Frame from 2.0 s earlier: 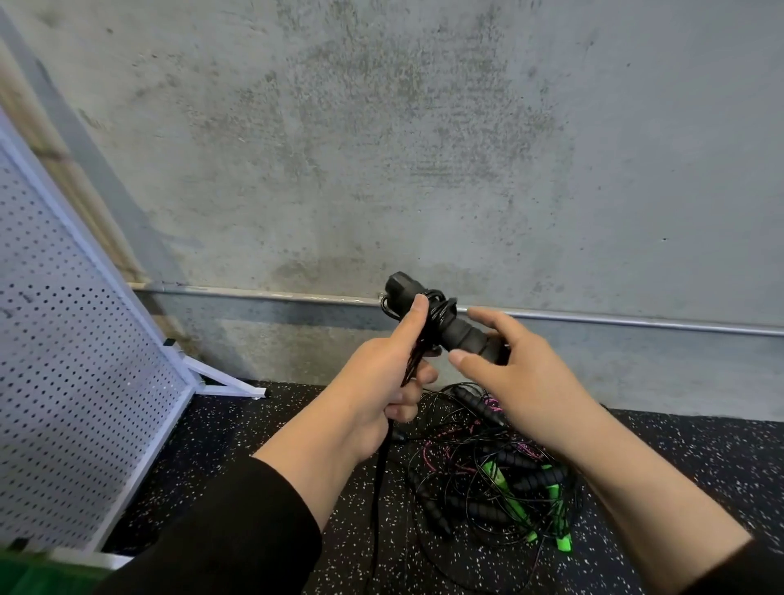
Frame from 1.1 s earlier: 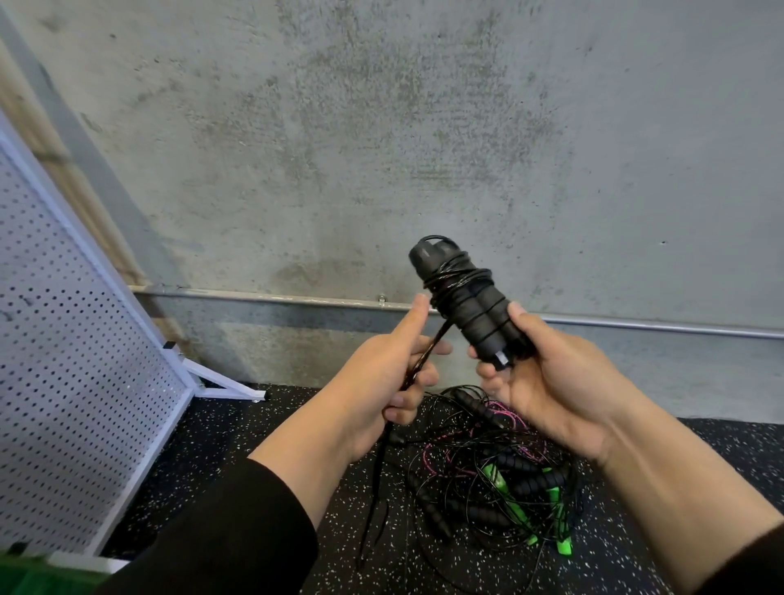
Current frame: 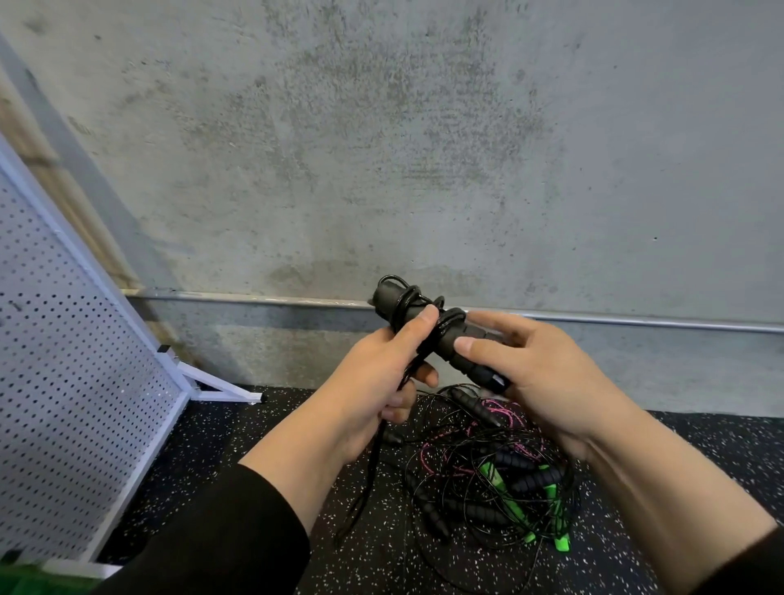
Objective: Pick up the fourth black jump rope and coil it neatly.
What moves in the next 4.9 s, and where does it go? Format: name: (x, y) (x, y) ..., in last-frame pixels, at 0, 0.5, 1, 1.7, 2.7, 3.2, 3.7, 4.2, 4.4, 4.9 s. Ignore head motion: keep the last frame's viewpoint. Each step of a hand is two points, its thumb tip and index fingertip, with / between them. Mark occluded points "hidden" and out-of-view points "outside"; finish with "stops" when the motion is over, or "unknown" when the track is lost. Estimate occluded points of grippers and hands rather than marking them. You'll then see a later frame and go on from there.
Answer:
black jump rope with foam handles: (439, 331) (440, 339) (454, 324) (431, 339) (451, 337) (447, 320) (446, 341) (458, 340) (458, 343) (443, 328)
left hand: (431, 305)/(443, 335) (423, 316)/(422, 340) (434, 320)/(438, 347) (421, 311)/(419, 347) (430, 320)/(428, 348) (420, 306)/(438, 354) (438, 321)/(443, 355) (442, 326)/(436, 355) (445, 325)/(435, 356) (439, 322)/(431, 347)
right hand: (453, 345)/(458, 318) (450, 342)/(466, 322) (458, 335)/(459, 309) (445, 348)/(444, 296) (481, 320)/(443, 348) (466, 334)/(471, 296) (445, 368)/(445, 328) (484, 307)/(472, 331) (471, 321)/(447, 349) (438, 346)/(438, 315)

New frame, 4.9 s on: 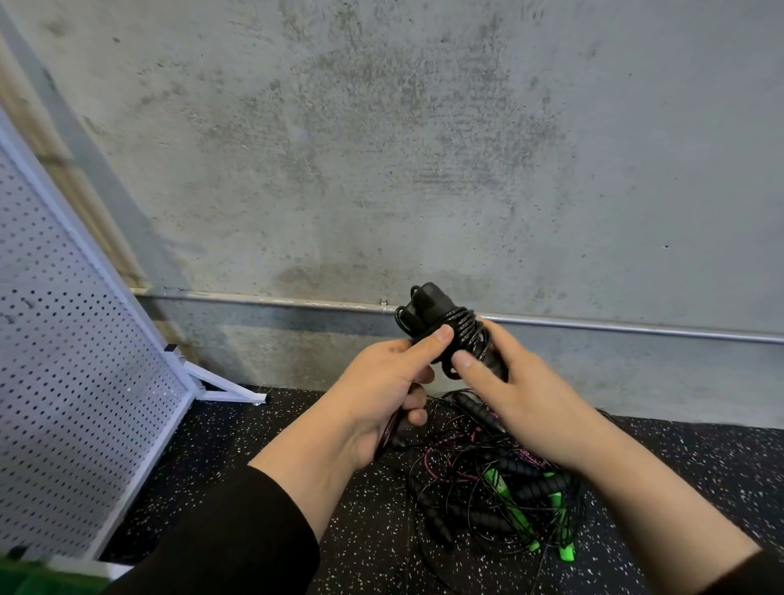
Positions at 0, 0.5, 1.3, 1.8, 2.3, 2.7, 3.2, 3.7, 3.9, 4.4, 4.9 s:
black jump rope with foam handles: (456, 334) (458, 341) (475, 333) (478, 349) (477, 353) (469, 350) (471, 357) (471, 359) (475, 356) (480, 375) (476, 366)
left hand: (452, 328)/(443, 353) (438, 373)/(449, 362) (446, 321)/(459, 334) (462, 334)/(458, 301) (465, 334)/(457, 293) (457, 337)/(458, 311) (453, 347)/(453, 333) (462, 347)/(464, 321) (463, 344)/(463, 325) (468, 358)/(468, 343) (466, 351)/(473, 334)
right hand: (451, 352)/(450, 321) (443, 374)/(457, 320) (466, 341)/(478, 312) (475, 325)/(463, 343) (479, 320)/(456, 350) (476, 339)/(472, 314) (473, 345)/(476, 329) (480, 338)/(477, 327) (487, 324)/(484, 348) (474, 351)/(474, 368) (474, 345)/(481, 364)

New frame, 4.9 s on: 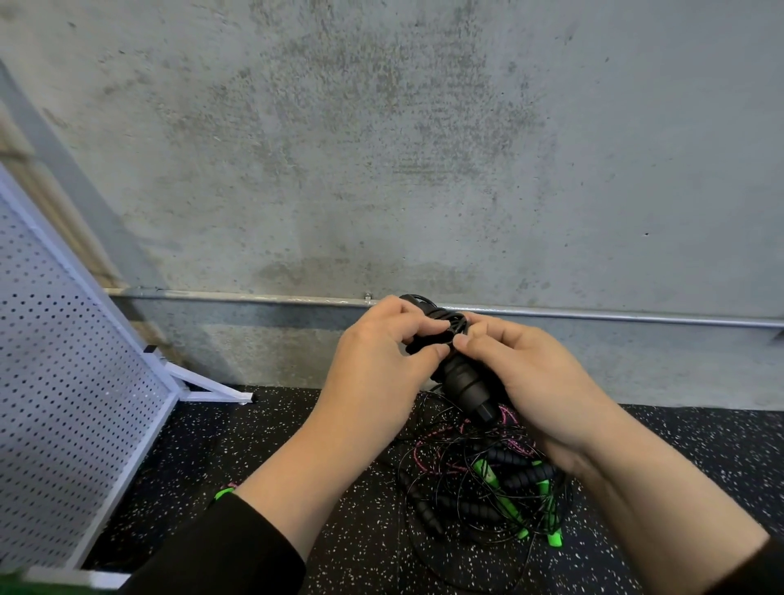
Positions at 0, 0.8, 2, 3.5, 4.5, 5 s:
black jump rope with foam handles: (456, 358) (457, 366) (456, 341) (474, 322) (458, 344) (457, 345)
left hand: (445, 343)/(452, 326) (437, 344)/(444, 327) (424, 315)/(437, 334) (410, 322)/(444, 320) (438, 330)/(435, 292) (444, 323)/(447, 287)
right hand: (453, 336)/(460, 355) (451, 351)/(450, 347) (461, 332)/(458, 330) (484, 313)/(479, 308) (456, 317)/(451, 323) (454, 318)/(454, 346)

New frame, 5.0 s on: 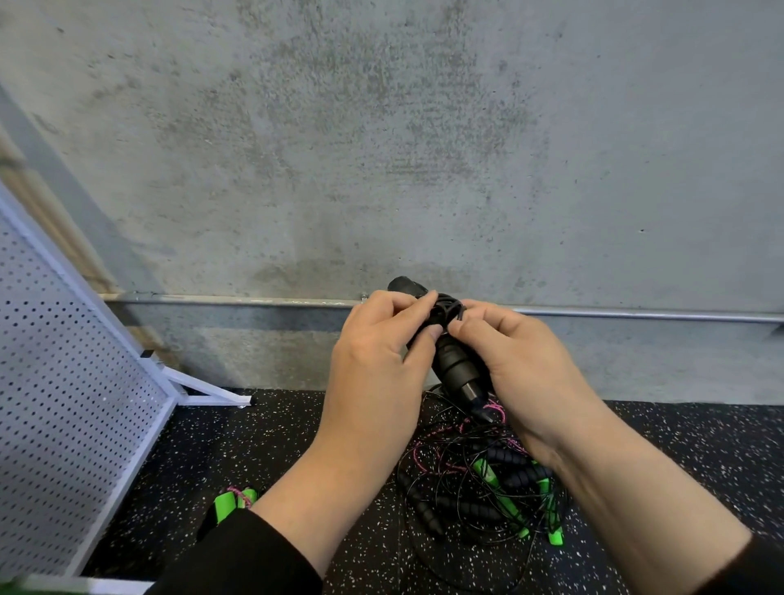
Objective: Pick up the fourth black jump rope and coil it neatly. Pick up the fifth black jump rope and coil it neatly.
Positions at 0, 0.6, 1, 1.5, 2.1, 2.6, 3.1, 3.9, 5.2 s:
black jump rope with foam handles: (450, 346) (440, 346) (444, 354) (446, 374) (446, 379) (401, 348) (338, 410) (301, 516) (321, 501)
black jump rope with foam handles: hidden hidden hidden hidden hidden hidden hidden (372, 430) (395, 431)
left hand: (436, 324)/(438, 288) (420, 324)/(425, 318) (426, 330)/(429, 331) (429, 350)/(427, 365) (422, 344)/(436, 344) (378, 303)/(403, 321) (321, 339)/(340, 357) (290, 510)/(309, 509) (405, 445)/(409, 445)
right hand: (446, 319)/(447, 347) (452, 342)/(442, 346) (441, 341)/(437, 329) (435, 358)/(431, 354) (435, 354)/(440, 372) (398, 367)/(414, 337) (331, 396)/(338, 381) (301, 519)/(306, 518) (441, 445)/(447, 436)

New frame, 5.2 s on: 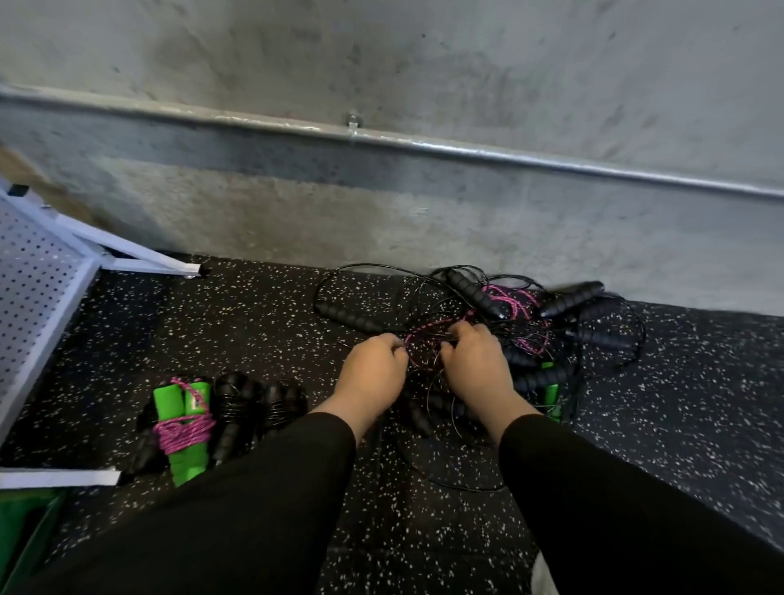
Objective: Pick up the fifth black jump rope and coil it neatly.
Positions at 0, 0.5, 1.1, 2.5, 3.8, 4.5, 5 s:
black jump rope with foam handles: (386, 325) (413, 327) (569, 236) (516, 332) (507, 216) (771, 53) (734, 61)
left hand: (398, 345)/(404, 343) (420, 341)/(425, 343) (531, 58)/(562, 125) outside (548, 47)/(569, 186) outside (543, 113)/(544, 197)
right hand: (444, 345)/(452, 334) (469, 338)/(466, 328) outside (525, 191)/(505, 254) (495, 160)/(460, 227) unknown

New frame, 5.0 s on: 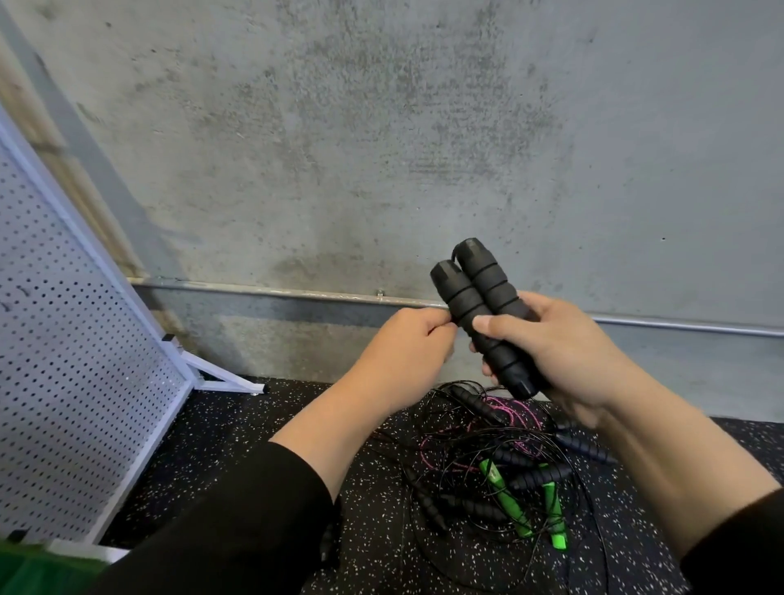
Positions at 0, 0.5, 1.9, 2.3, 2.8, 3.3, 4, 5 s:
black jump rope with foam handles: (490, 317) (439, 343) (455, 317) (487, 344) (492, 344) (469, 324) (446, 332) (465, 314)
left hand: (446, 326)/(441, 354) (438, 302)/(437, 345) (419, 294)/(438, 342) (444, 309)/(463, 336) (445, 328)/(453, 356) (448, 314)/(453, 345) (429, 291)/(431, 325) (430, 283)/(435, 318)
right hand: (474, 326)/(474, 324) (445, 369)/(428, 320) (458, 349)/(445, 293) (480, 294)/(455, 340) (461, 325)/(474, 326) (446, 346)/(476, 306) (445, 324)/(447, 310) (494, 299)/(449, 321)

